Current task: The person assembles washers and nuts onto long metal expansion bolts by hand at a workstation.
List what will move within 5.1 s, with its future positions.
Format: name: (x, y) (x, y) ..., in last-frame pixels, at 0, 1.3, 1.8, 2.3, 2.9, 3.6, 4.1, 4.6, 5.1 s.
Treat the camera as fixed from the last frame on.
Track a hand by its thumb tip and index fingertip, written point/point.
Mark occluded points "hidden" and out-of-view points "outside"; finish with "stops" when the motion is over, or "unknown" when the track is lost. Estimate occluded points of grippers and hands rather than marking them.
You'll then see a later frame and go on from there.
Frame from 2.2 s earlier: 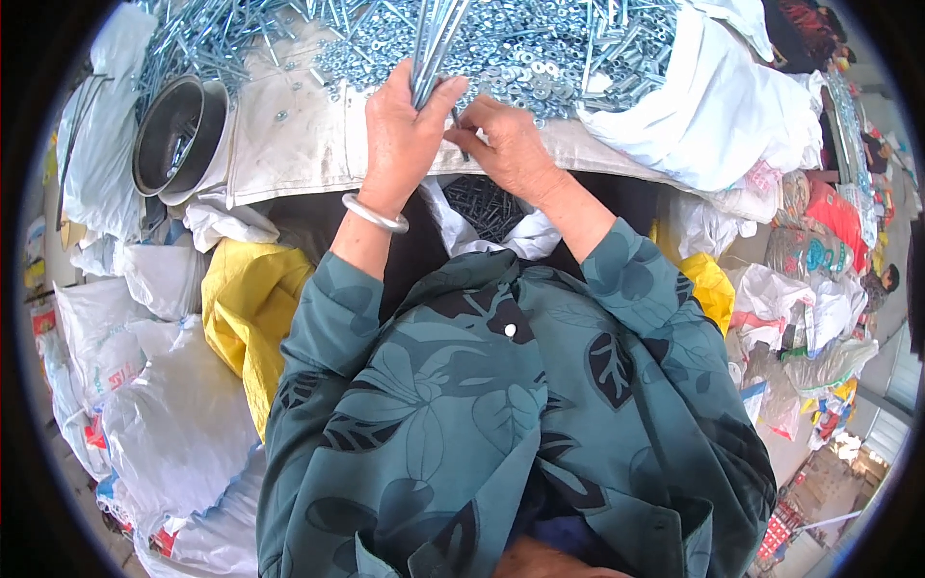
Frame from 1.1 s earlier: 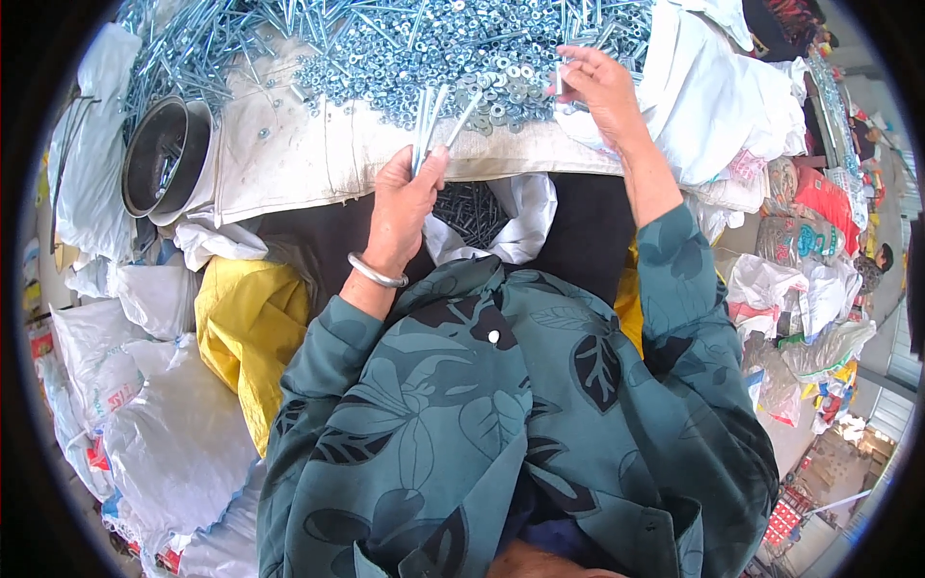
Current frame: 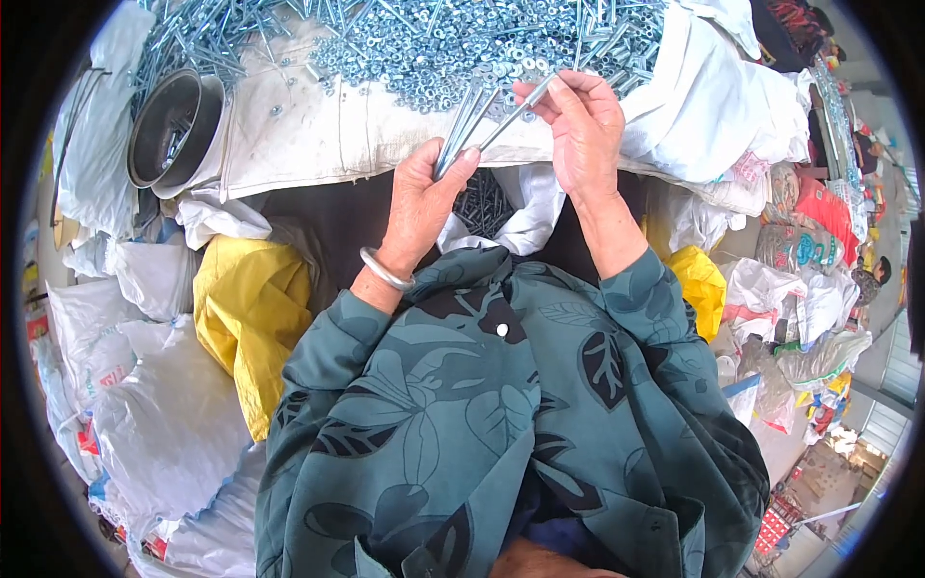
bunch of long metal bolts: (458, 130) (368, 101) (365, 101) (362, 103) (388, 126) (420, 134) (419, 124) (427, 124) (419, 121)
long metal expansion bolt: (509, 120) (392, 99) (388, 98) (387, 100) (409, 124) (442, 129) (439, 122) (450, 119) (442, 114)
left hand: (475, 156)/(465, 177) (373, 126)/(404, 133) (374, 127)/(402, 137) (372, 130)/(399, 138) (398, 149)/(414, 161) (432, 155)/(432, 176) (434, 141)/(432, 164) (440, 143)/(437, 167) (432, 139)/(427, 164)
right hand: (561, 82)/(560, 77) (495, 114)/(499, 103) (494, 114)/(500, 105) (447, 106)/(449, 99) (455, 116)/(461, 108) (459, 95)/(461, 90) (467, 97)/(456, 89) (480, 80)/(470, 60) (465, 96)/(451, 90)

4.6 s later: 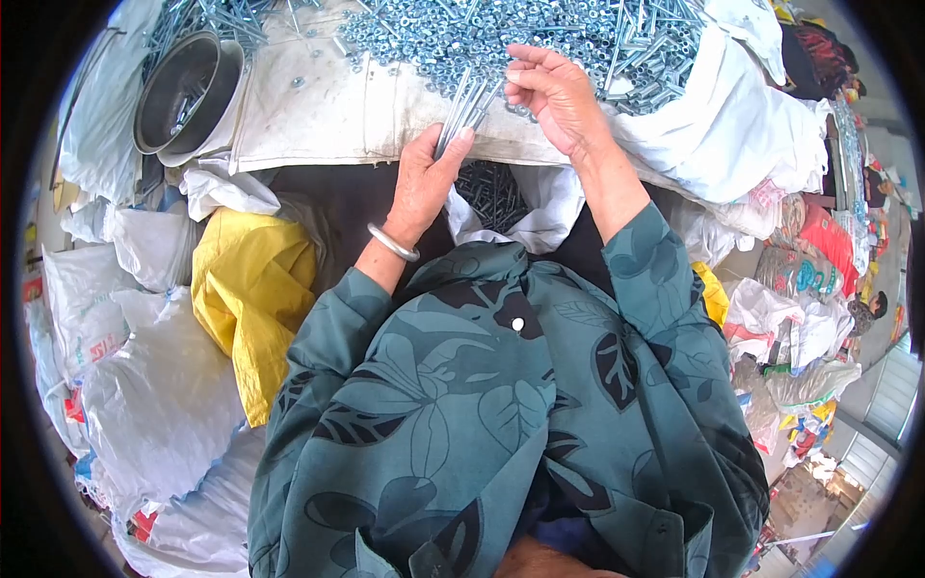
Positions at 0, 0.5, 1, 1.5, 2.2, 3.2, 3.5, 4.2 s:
bunch of long metal bolts: (458, 113) (450, 108) (434, 99) (439, 97) (432, 93) (452, 88) (424, 68) (472, 31)
long metal expansion bolt: (483, 110) (475, 104) (458, 98) (462, 98) (455, 94) (480, 92) (487, 73) (488, 99)
left hand: (470, 134)/(463, 157) (462, 129)/(453, 154) (437, 119)/(438, 149) (444, 120)/(444, 147) (440, 115)/(440, 140) (468, 108)/(458, 135) (453, 83)/(455, 106) (494, 59)/(487, 58)
right hand: (518, 74)/(510, 52) (501, 89)/(487, 80) (482, 58)/(480, 53) (494, 50)/(489, 38) (497, 72)/(493, 67) (493, 75)/(486, 71) (504, 53)/(496, 48) (505, 67)/(492, 62)

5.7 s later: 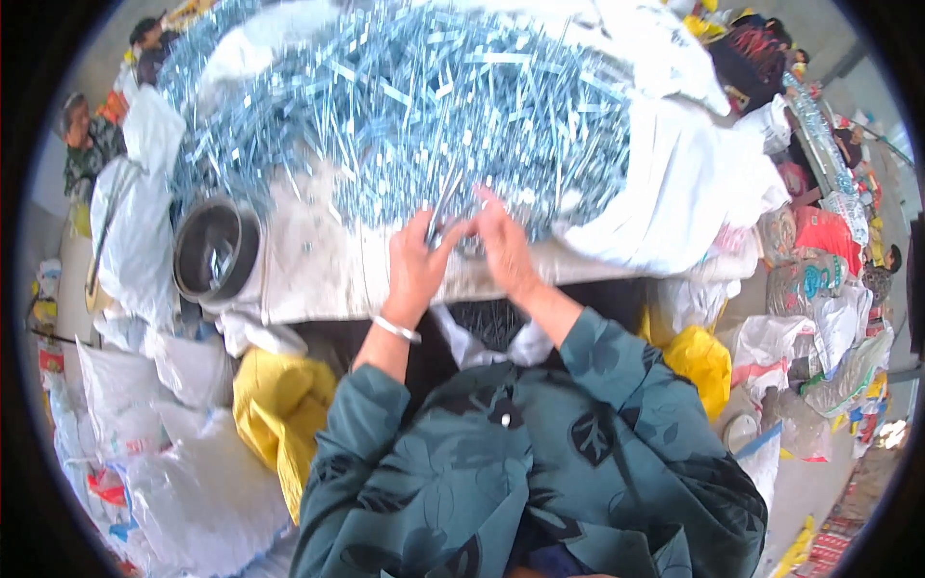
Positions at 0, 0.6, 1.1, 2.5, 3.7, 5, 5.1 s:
bunch of long metal bolts: (444, 205) (458, 219) (440, 246) (469, 270) (393, 257) (405, 296) (401, 303)
long metal expansion bolt: hidden hidden hidden (514, 261) (425, 247) (456, 275) (447, 279)
left hand: (463, 227)/(442, 227) (468, 242)/(448, 244) (462, 275)/(455, 283) (488, 297)/(474, 313) (411, 274)/(414, 280) (435, 315)/(439, 318) (430, 320)/(436, 325)
right hand: (481, 217)/(479, 189) (456, 259)/(450, 241) (458, 312)/(467, 302) (534, 240)/(534, 219) (453, 244)/(455, 239) (465, 236)/(462, 233) (468, 251)/(467, 245)

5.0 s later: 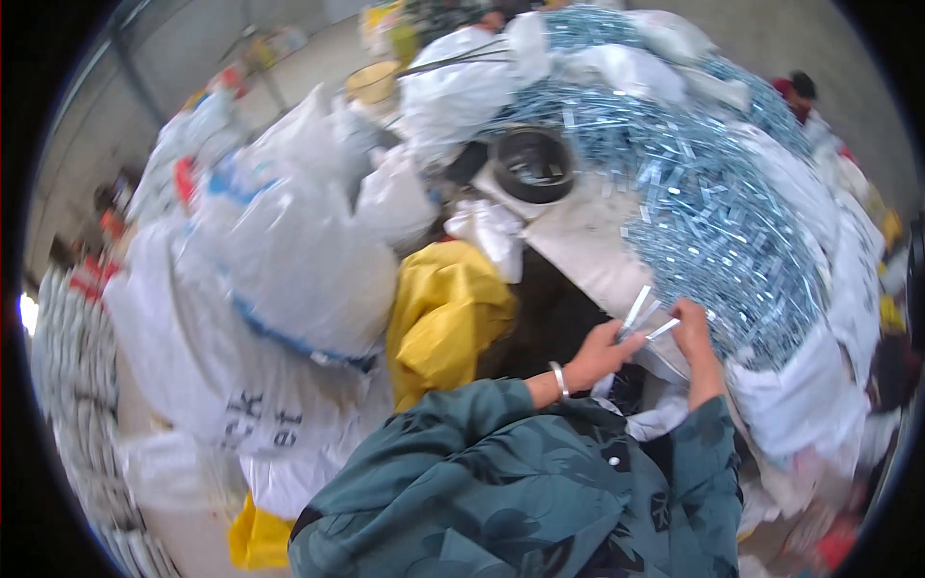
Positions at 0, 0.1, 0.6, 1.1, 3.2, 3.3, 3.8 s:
bunch of long metal bolts: (636, 311) (631, 312) (654, 317) (658, 323) (634, 312) stops
long metal expansion bolt: (659, 332) (654, 329) (677, 334) (683, 342) (655, 321) stops
left hand: (644, 336)/(638, 343) (639, 337)/(632, 345) (658, 341)/(644, 348) (661, 348)/(635, 349) (644, 319)/(640, 326) stops
right hand: (674, 319)/(674, 315) (670, 328)/(673, 324) (685, 336)/(689, 332) (697, 340)/(702, 336) (683, 298)/(682, 294) (681, 299)/(680, 295) (687, 309)/(684, 300)

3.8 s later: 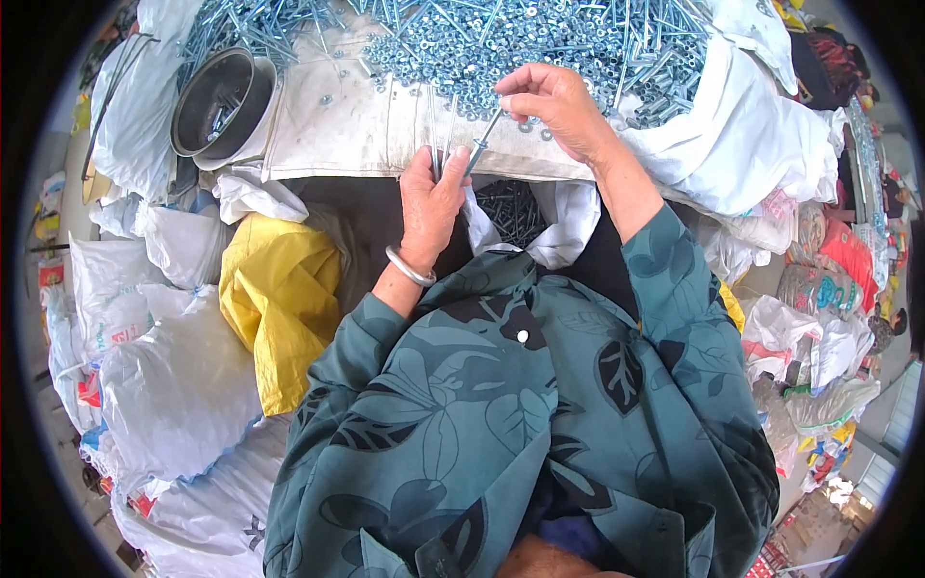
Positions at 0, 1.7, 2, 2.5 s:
bunch of long metal bolts: (439, 150) (489, 48) (504, 46) (504, 48)
long metal expansion bolt: (481, 143) (504, 112) hidden hidden
left hand: (464, 151)/(458, 168) (512, 86)/(495, 84) (517, 81)/(486, 80) (515, 81)/(480, 81)
right hand: (505, 104)/(496, 93) (502, 126)/(515, 110) (525, 94)/(505, 80) (539, 75)/(529, 52)

